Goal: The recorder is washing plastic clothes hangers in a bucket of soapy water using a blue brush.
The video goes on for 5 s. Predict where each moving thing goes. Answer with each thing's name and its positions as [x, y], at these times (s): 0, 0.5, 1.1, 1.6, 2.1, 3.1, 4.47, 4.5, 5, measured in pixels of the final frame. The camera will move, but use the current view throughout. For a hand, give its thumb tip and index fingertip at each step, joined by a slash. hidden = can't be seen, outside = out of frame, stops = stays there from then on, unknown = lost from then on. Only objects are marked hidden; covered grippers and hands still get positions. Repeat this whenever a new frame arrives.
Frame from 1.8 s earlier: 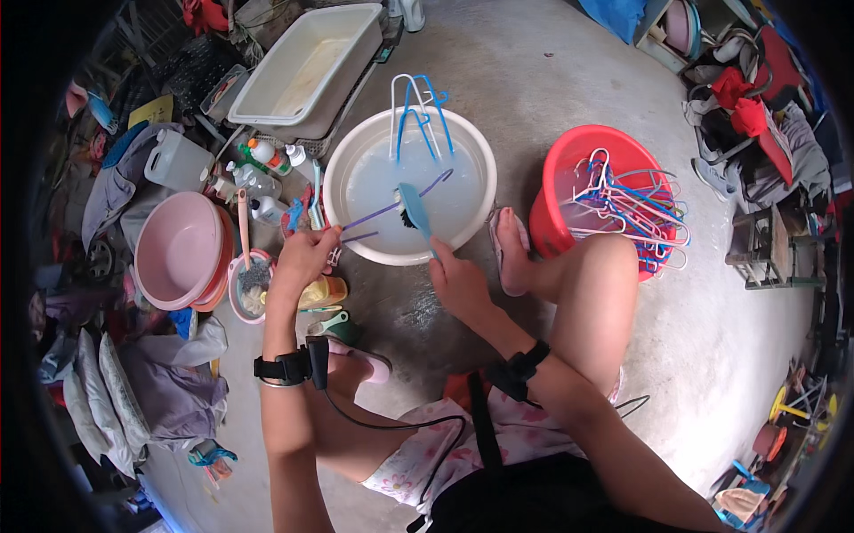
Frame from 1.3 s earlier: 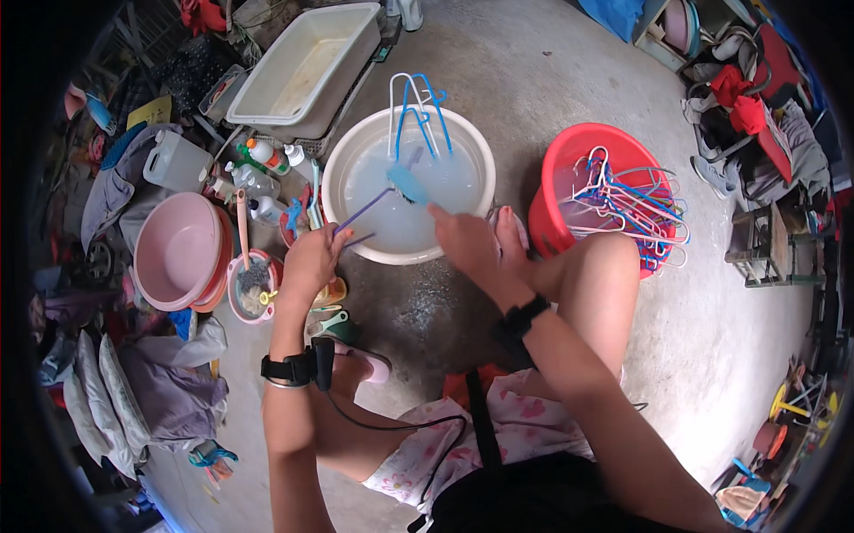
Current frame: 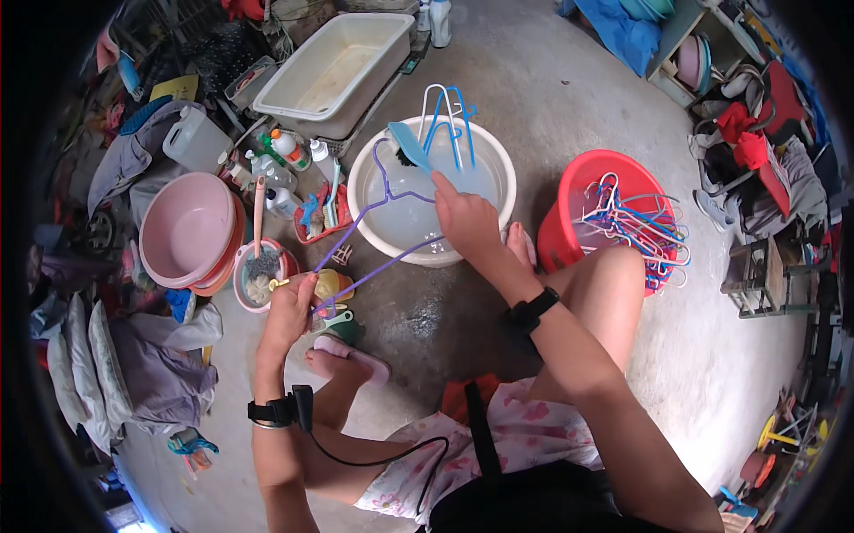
purple plastic hanger: [390, 233] [392, 238] [385, 237] [387, 238] [388, 239] [388, 233] [397, 236] [399, 233] [372, 206]
blue scrub brush: [420, 160] [406, 202] [410, 204] [405, 200] [408, 201] [414, 209] [418, 258] [419, 257] [456, 203]
left hand: [311, 268]/[319, 291] [319, 270]/[322, 286] [318, 267]/[321, 285] [322, 266]/[323, 286] [326, 265]/[323, 284] [333, 267]/[327, 285] [380, 277]/[388, 272] [375, 274]/[385, 273] [326, 263]/[341, 272]
right hand: [437, 197]/[437, 176] [429, 245]/[427, 216] [437, 239]/[434, 215] [430, 239]/[428, 214] [432, 242]/[430, 217] [436, 253]/[435, 227] [440, 294]/[442, 275] [444, 292]/[445, 274] [467, 213]/[468, 206]

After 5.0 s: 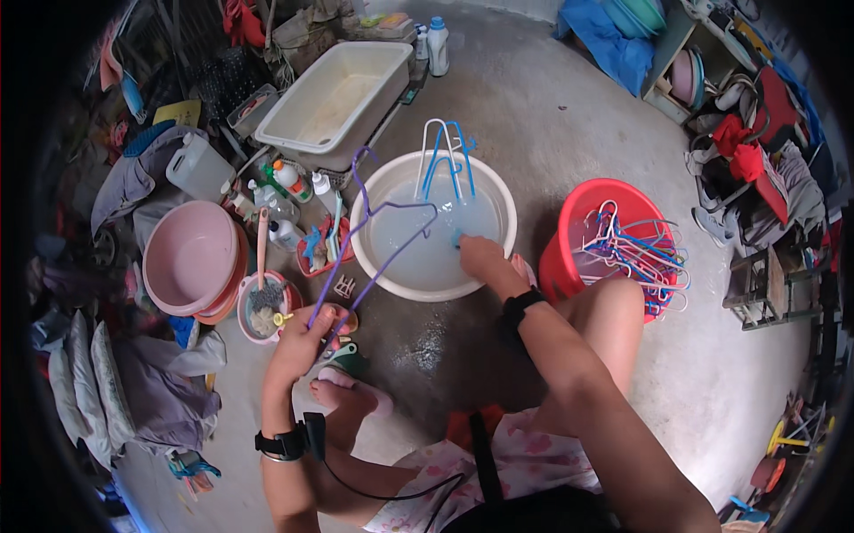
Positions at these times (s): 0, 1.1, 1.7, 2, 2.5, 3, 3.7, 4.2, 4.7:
purple plastic hanger: [374, 247] [368, 246] [347, 240] [361, 225] [377, 225] [337, 209] [371, 215] [368, 212] [346, 201]
blue scrub brush: [456, 239] [430, 220] [464, 246] [421, 238] [484, 212] [455, 234] [459, 198] [464, 206] [468, 262]
left hand: [330, 303]/[345, 310] [324, 312]/[341, 305] [298, 301]/[317, 295] [316, 280]/[335, 274] [318, 283]/[337, 278] [302, 273]/[321, 269] [323, 279]/[341, 271] [322, 275]/[341, 273] [310, 270]/[328, 266]
right hand: [467, 248]/[468, 241] [453, 250]/[449, 234] [483, 257]/[481, 248] [458, 272]/[456, 253] [496, 232]/[498, 218] [468, 248]/[471, 244] [472, 217]/[477, 203] [493, 232]/[493, 220] [484, 262]/[484, 258]

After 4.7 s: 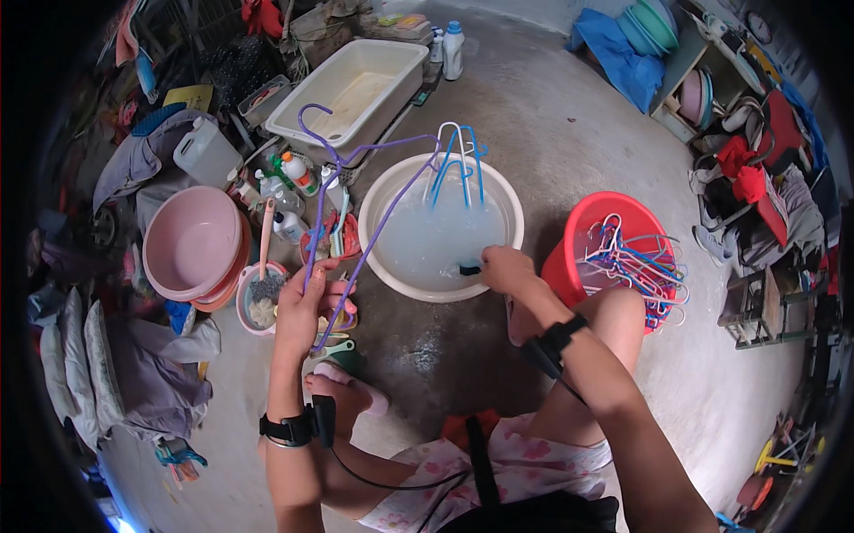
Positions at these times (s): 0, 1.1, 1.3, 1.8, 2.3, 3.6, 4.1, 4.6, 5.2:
purple plastic hanger: [360, 197] [378, 230] [371, 243] [357, 251] [372, 260] [374, 276] [373, 274] [365, 265] [352, 250]
blue scrub brush: [474, 266] [477, 199] [474, 219] [454, 235] [442, 229] [447, 251] [434, 245] [458, 259] [417, 231]
left hand: [320, 263]/[337, 261] [324, 277]/[346, 279] [319, 287]/[337, 292] [310, 298]/[323, 304] [324, 304]/[338, 315] [334, 310]/[346, 320] [331, 309]/[343, 319] [326, 307]/[334, 314] [310, 299]/[324, 306]
right hand: [490, 267]/[490, 263] [491, 226]/[492, 212] [496, 231]/[496, 222] [473, 254]/[471, 246] [461, 258]/[459, 248] [458, 260]/[458, 257] [450, 264]/[451, 262] [471, 262]/[469, 261] [448, 259]/[447, 253]

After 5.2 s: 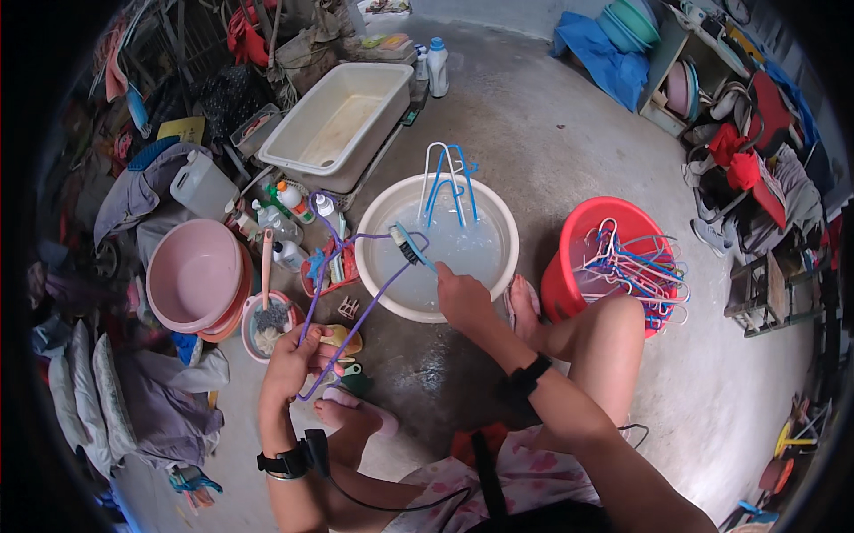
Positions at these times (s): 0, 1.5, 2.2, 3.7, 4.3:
purple plastic hanger: [354, 276] [354, 264] [378, 279] [399, 253] [404, 254]
blue scrub brush: [418, 253] [465, 272] [455, 251] [433, 225] [406, 211]
left hand: [315, 325]/[329, 332] [312, 321]/[324, 327] [328, 327]/[340, 331] [348, 298]/[362, 305] [351, 300]/[365, 307]
right hand: [450, 279]/[448, 272] [478, 274]/[478, 274] [469, 270]/[467, 261] [468, 261]/[458, 236] [446, 252]/[435, 225]

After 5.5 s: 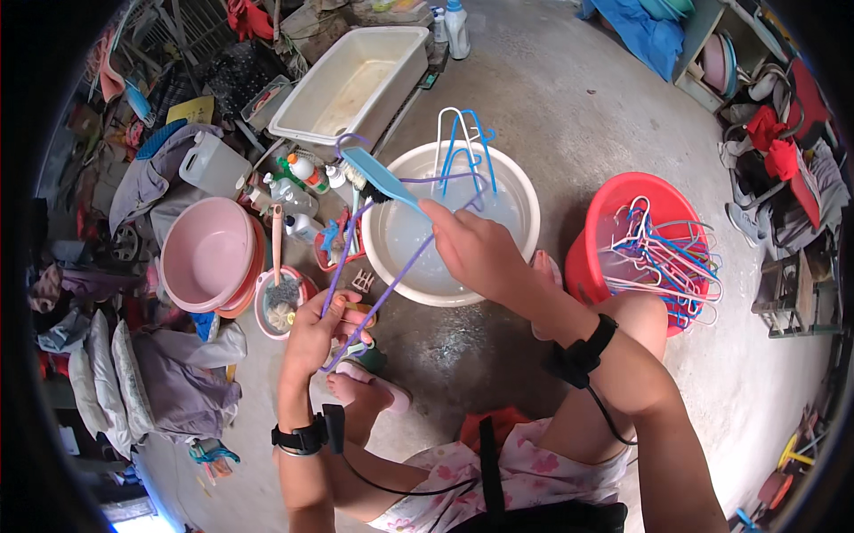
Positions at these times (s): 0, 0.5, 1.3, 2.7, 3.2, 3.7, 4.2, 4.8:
purple plastic hanger: [392, 233] [404, 241] [394, 236] [380, 226] [383, 232] [371, 237] [409, 214] [432, 223]
blue scrub brush: [392, 188] [397, 186] [400, 195] [409, 221] [413, 229] [409, 234] [439, 154] [394, 147]
left hand: [339, 290]/[354, 295] [345, 295]/[360, 302] [344, 298]/[358, 304] [336, 293]/[353, 299] [334, 294]/[351, 302] [324, 294]/[340, 300] [357, 306]/[374, 301] [346, 254]/[354, 238]
right hand: [442, 232]/[430, 202] [445, 234]/[437, 206] [444, 240]/[438, 213] [452, 264]/[446, 236] [458, 271]/[449, 245] [453, 267]/[444, 244] [426, 187]/[438, 197] [386, 222]/[409, 206]

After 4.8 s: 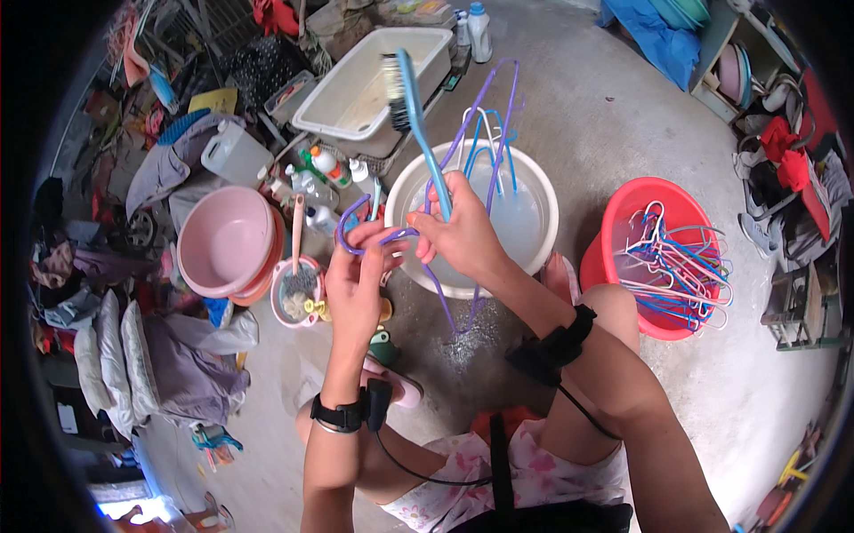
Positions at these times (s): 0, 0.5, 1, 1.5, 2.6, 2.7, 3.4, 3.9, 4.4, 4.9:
purple plastic hanger: [456, 213] [441, 218] [443, 219] [441, 223] [433, 255] [433, 255] [434, 256] [434, 259] [437, 260] [452, 262]
blue scrub brush: [422, 140] [403, 159] [411, 159] [404, 165] [396, 177] [396, 177] [400, 174] [393, 177] [401, 173] [443, 159]
left hand: [372, 239]/[380, 225] [360, 238]/[379, 238] [366, 239]/[383, 238] [369, 241]/[384, 241] [362, 237]/[369, 240] [362, 237]/[369, 240] [365, 238]/[371, 238] [366, 236]/[372, 237] [366, 236]/[373, 238] [322, 231]/[323, 220]
right hand: [411, 211]/[434, 196] [398, 232]/[417, 206] [403, 233]/[422, 206] [401, 238]/[417, 211] [408, 249]/[414, 225] [408, 249]/[414, 225] [409, 248]/[415, 223] [406, 250]/[416, 228] [410, 249]/[419, 226] [428, 224]/[443, 207]

